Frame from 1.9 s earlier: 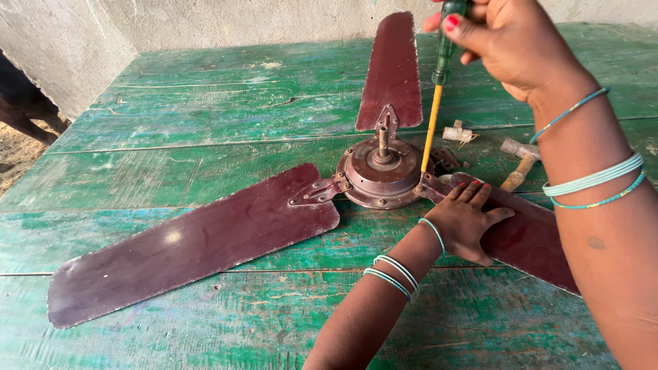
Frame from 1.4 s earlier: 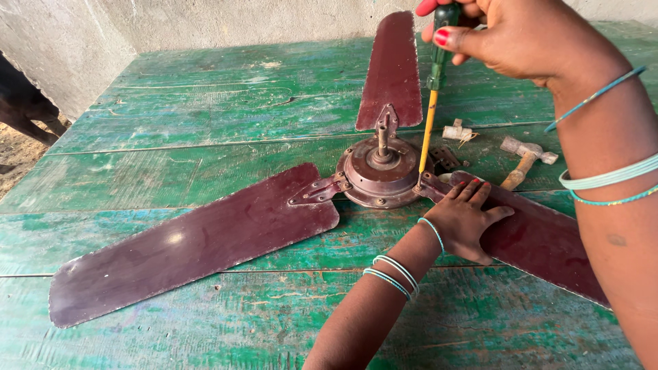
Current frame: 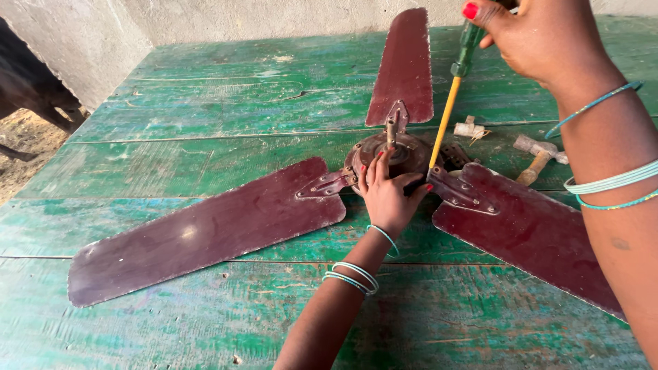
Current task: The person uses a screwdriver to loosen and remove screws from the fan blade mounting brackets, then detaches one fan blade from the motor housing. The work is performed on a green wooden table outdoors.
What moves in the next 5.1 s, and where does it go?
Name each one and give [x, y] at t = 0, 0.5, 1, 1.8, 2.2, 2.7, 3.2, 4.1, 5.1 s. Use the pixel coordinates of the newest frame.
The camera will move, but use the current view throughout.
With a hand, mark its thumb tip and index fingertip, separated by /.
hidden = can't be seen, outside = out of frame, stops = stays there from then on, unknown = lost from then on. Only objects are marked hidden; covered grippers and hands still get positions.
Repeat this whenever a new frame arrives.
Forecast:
green-handled screwdriver with yellow shaft: [456, 78] [463, 73] [462, 83] [467, 74] [462, 74] [457, 80] [465, 85] [460, 84] [580, 49]
left hand: [428, 189]/[420, 176] [432, 191]/[422, 176] [432, 190]/[423, 178] [432, 186]/[424, 176] [432, 186]/[424, 175] [432, 187]/[423, 178] [431, 188]/[424, 177] [425, 179]/[420, 170] [407, 156]/[402, 158]
right hand: [468, 6]/[479, 2] outside/[505, 6] [488, 15]/[476, 9] [491, 16]/[492, 6] [491, 8]/outside [479, 17]/outside [472, 21]/[470, 4] [451, 35]/outside outside

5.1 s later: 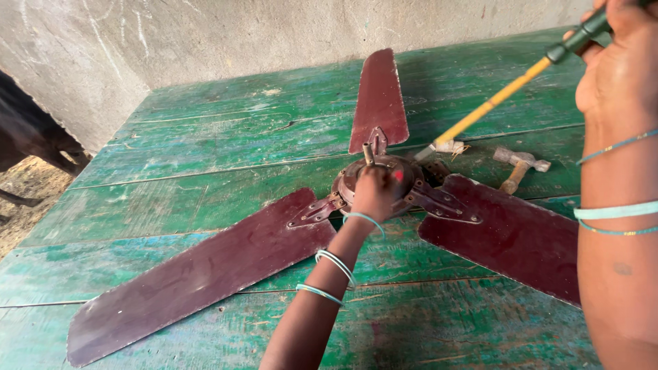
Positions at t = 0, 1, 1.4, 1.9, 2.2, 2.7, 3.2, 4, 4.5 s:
green-handled screwdriver with yellow shaft: [540, 66] [579, 129] [582, 129] [584, 127] [577, 120] [501, 111] [298, 161] [324, 175] [316, 186]
left hand: [394, 175]/[390, 177] [456, 156]/[452, 152] [456, 168]/[447, 165] [450, 158]/[444, 156] [441, 150]/[448, 148] [451, 174]/[443, 139] [302, 174]/[298, 180] [325, 196]/[321, 193] [359, 195]/[354, 195]
right hand: [613, 3]/[611, 2] [604, 70]/[611, 62] [595, 64]/[597, 60] [596, 61]/[596, 54] [598, 46]/[599, 42] [517, 26]/[519, 18] [374, 150]/[378, 142] [358, 207]/[361, 202] [403, 177]/[404, 171]

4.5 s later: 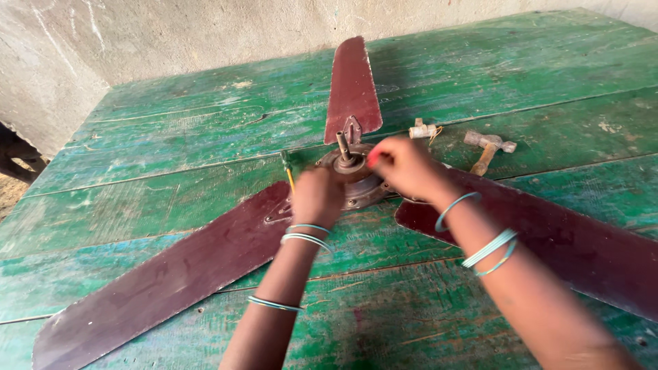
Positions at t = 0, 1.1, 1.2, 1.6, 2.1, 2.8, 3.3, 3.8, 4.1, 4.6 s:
maroon fan blade with bracket: [560, 238] [572, 134] [573, 122] [544, 119] [536, 166] [548, 98] [572, 128] [551, 131] [527, 135] [512, 130]
hammer with wooden handle: [486, 155] [486, 155] [486, 155] [486, 155] [486, 155] [486, 155] [486, 155] [456, 138] [467, 146] [468, 147]
white cloth rag: hidden [519, 217] [519, 217] [519, 217] [519, 217] [519, 217] [485, 183] [450, 186] [462, 194] [473, 195]
left hand: [335, 186]/[331, 186] [425, 243]/[412, 250] [408, 229]/[392, 222] [420, 218]/[423, 199] [415, 193]/[413, 175] [494, 176]/[484, 162] [475, 200]/[468, 186] [450, 185]/[442, 180] [473, 193]/[463, 182] [485, 206]/[469, 188]
right hand: [377, 166]/[377, 161] [411, 164]/[405, 163] [410, 179]/[406, 178] [405, 204]/[411, 205] [419, 179]/[405, 168] [576, 125]/[568, 126] [605, 143]/[605, 143] [589, 144]/[593, 143] [570, 147]/[573, 144] [522, 144]/[536, 128]

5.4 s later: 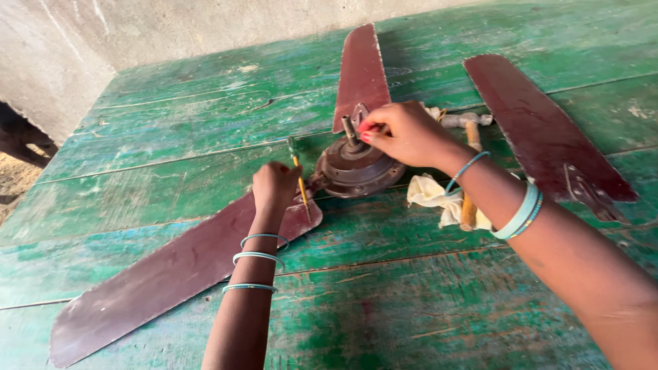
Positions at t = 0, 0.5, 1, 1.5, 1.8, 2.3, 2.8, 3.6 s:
green-handled screwdriver with yellow shaft: [299, 173] [311, 161] [343, 106] [324, 100] [340, 105] [347, 117] stops
maroon ceiling fan motor with blades: [360, 162] [360, 162] [360, 162] [371, 170] [373, 169] [373, 170] [376, 165] [376, 164]
left hand: [302, 168]/[291, 171] [306, 177]/[304, 178] [316, 160]/[313, 153] [299, 175]/[283, 186] [302, 177]/[284, 187] [304, 178]/[286, 187] [308, 179]/[291, 191] [306, 179]/[291, 192]
right hand: [363, 138]/[362, 130] [295, 144]/[312, 143] [341, 19]/[344, 33] [309, 49]/[307, 43] [324, 42]/[328, 47] [367, 40]/[357, 68] [381, 27]/[362, 51] [390, 17]/[367, 67]

